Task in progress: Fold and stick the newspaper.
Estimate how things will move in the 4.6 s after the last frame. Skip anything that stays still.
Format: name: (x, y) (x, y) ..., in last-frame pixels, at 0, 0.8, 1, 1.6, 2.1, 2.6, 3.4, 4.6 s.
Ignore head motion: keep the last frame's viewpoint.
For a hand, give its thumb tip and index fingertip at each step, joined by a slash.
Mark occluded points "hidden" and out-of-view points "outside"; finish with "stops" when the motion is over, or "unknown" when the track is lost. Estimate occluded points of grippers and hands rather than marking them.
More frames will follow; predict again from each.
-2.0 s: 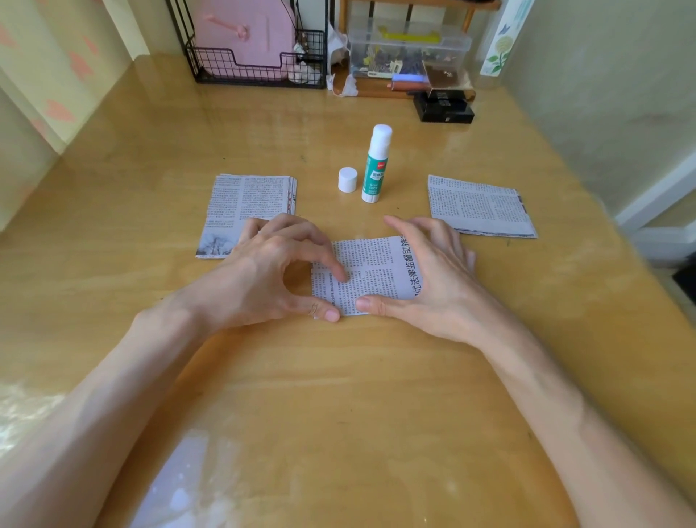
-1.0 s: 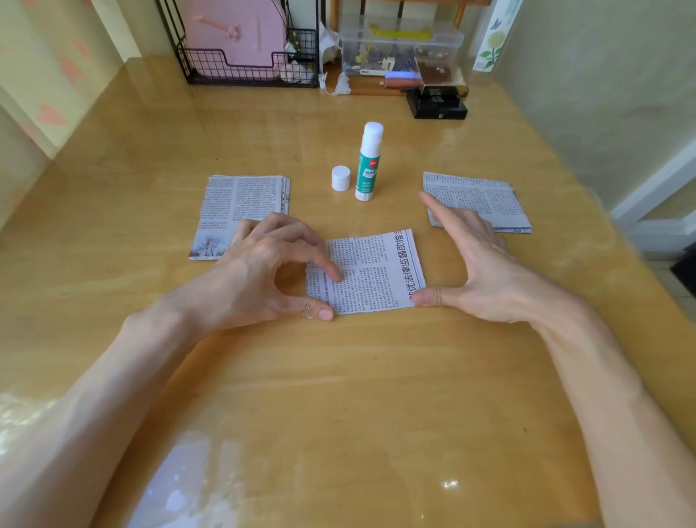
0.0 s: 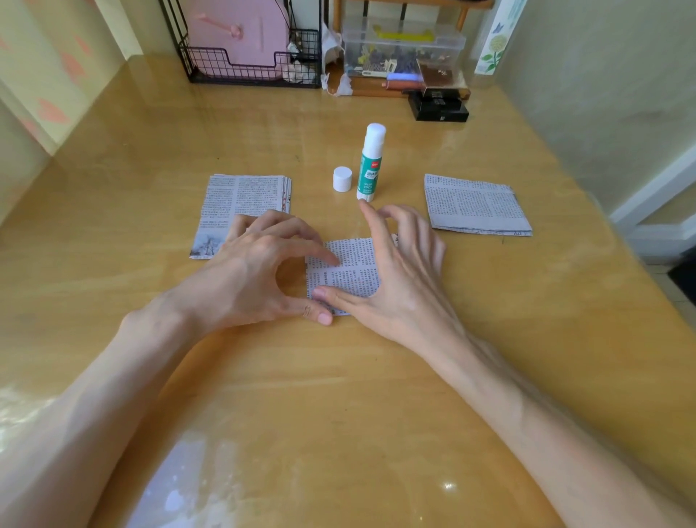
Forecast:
left hand: (338, 319)/(342, 266) (335, 321)/(340, 267) (334, 320)/(339, 267) (330, 300)/(327, 255) (329, 303)/(326, 255) (330, 302)/(325, 255) (328, 300)/(320, 248) (337, 302)/(327, 221)
right hand: (312, 289)/(366, 202) (396, 270)/(450, 188) (404, 267)/(458, 187) (338, 300)/(319, 272) (395, 261)/(398, 281) (412, 245)/(412, 251) (364, 263)/(354, 239) (404, 252)/(411, 235)

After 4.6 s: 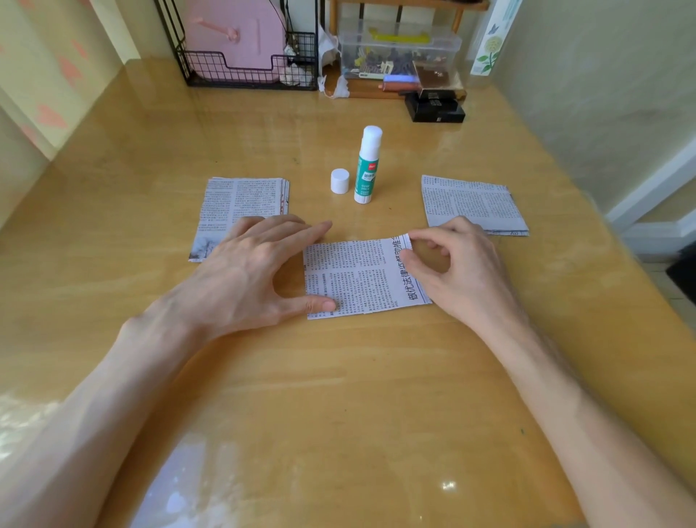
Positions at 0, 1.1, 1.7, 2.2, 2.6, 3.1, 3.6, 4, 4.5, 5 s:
folded newspaper piece with bold headline: (363, 277) (359, 281) (357, 279) (356, 280) (354, 277) (358, 268) (359, 274) (353, 287) (354, 285) (346, 284)
left hand: (336, 303)/(325, 223) (331, 295)/(332, 220) (330, 294)/(328, 260) (329, 299)/(325, 250) (330, 299)/(317, 246) (334, 291)/(321, 230) (325, 256)/(325, 254) (325, 238)/(327, 251) (337, 242)/(334, 257) (334, 237)/(331, 243)
right hand: (402, 253)/(408, 236) (409, 272)/(410, 262) (373, 277)/(371, 265) (363, 277)/(379, 238) (376, 263)/(398, 243) (395, 249)/(395, 224) (386, 240)/(384, 238) (370, 252)/(371, 248) (361, 250)/(365, 248) (360, 245)/(361, 249)

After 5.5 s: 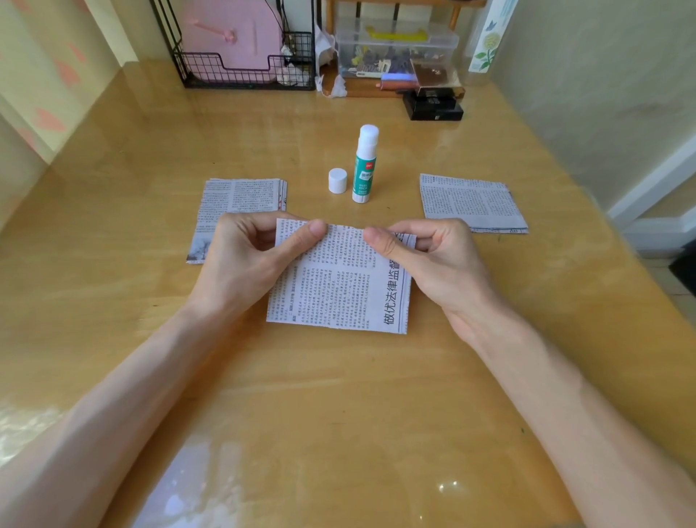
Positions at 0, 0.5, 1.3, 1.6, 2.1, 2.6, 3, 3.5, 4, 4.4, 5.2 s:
folded newspaper piece with bold headline: (341, 275) (340, 266) (336, 251) (338, 250) (334, 235) (335, 229) (337, 221) (345, 227) (348, 255) (342, 238) (339, 230)
left hand: (321, 229)/(322, 236) (312, 220)/(314, 226) (314, 225)/(315, 223) (322, 239)/(326, 235) (326, 246)/(326, 240) (325, 239)/(325, 243) (328, 253)/(325, 248) (323, 238)/(328, 246) (313, 231)/(318, 236) (313, 228)/(317, 233) (301, 213)/(294, 230)
right hand: (369, 236)/(372, 242) (384, 225)/(379, 238) (387, 226)/(384, 231) (389, 221)/(383, 229) (370, 252)/(366, 249) (369, 263)/(371, 262) (375, 251)/(373, 250) (393, 236)/(389, 236) (398, 225)/(396, 232) (393, 233)/(391, 238) (394, 234)/(392, 236)

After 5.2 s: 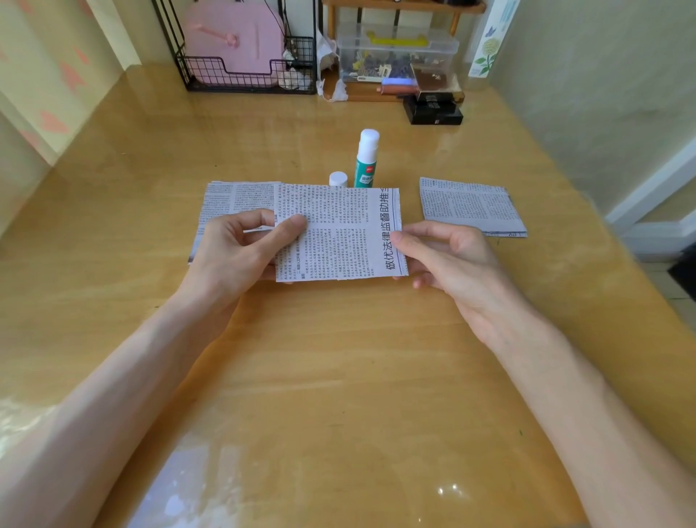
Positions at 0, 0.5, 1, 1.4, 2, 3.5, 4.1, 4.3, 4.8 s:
folded newspaper piece with bold headline: (339, 233) (340, 225) (347, 230) (349, 236) (350, 239) (340, 216) (343, 269) (335, 260) (444, 200)
left hand: (301, 216)/(295, 233) (306, 228)/(304, 239) (312, 233)/(306, 250) (317, 240)/(309, 248) (324, 240)/(302, 250) (328, 250)/(327, 257) (317, 227)/(322, 244) (301, 213)/(304, 240) (360, 212)/(355, 202)
right hand: (393, 237)/(392, 239) (409, 214)/(399, 224) (393, 235)/(394, 235) (391, 237)/(394, 243) (386, 242)/(387, 244) (375, 260)/(374, 257) (389, 237)/(387, 246) (382, 240)/(377, 246) (493, 191)/(487, 189)

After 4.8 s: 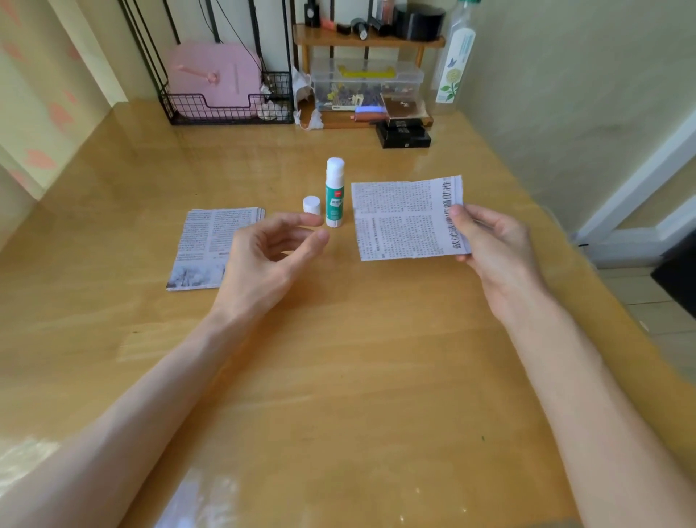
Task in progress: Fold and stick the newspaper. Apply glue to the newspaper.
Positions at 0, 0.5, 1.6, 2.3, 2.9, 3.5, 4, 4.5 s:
folded newspaper piece with bold headline: (409, 219) (444, 210) (415, 225) stops
folded newspaper piece with pictures: (214, 247) (214, 247) (214, 247) (214, 247) (214, 250) (243, 231) (334, 278) (334, 302)
left hand: (326, 234)/(322, 225) (367, 251)/(365, 238) (214, 234)/(223, 230) (186, 239)/(200, 230) (205, 241)/(214, 237) (217, 237)/(208, 214) (285, 264)/(287, 256) (294, 277)/(302, 266)
right hand: (453, 209)/(448, 207) (485, 197)/(485, 195) (301, 269)/(304, 246) (233, 271)/(247, 280) (234, 284)/(250, 287) (309, 230)/(312, 230) (364, 267)/(370, 266) (374, 280)/(393, 270)

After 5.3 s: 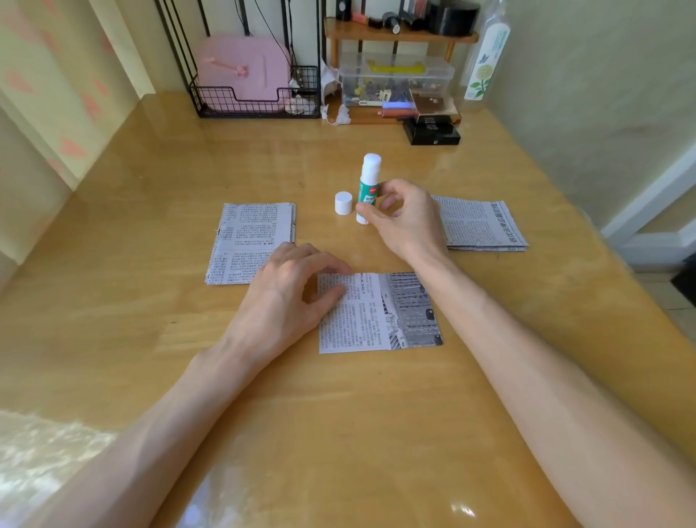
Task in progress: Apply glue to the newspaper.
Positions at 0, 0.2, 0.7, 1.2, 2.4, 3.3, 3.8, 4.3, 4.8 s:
folded newspaper piece with pictures: (377, 310) (383, 321) (392, 313) (394, 314) (391, 319) (389, 319) (380, 320) (376, 316) (389, 310)
green and white glue stick: (368, 188) (378, 181) (440, 177) (374, 242) (344, 258) (351, 256) (341, 267) (338, 253) (391, 214)
left hand: (341, 288)/(347, 272) (348, 295)/(353, 278) (354, 287)/(349, 272) (346, 322)/(334, 287) (356, 337)/(348, 309) (357, 338)/(355, 313) (359, 347)/(359, 328) (359, 347)/(360, 325) (355, 345)/(360, 321)
right hand: (356, 203)/(371, 197) (368, 201)/(383, 196) (443, 184)/(441, 181) (369, 249)/(369, 236) (337, 276)/(349, 261) (346, 274)/(350, 256) (339, 286)/(346, 274) (335, 270)/(340, 254) (374, 230)/(385, 214)

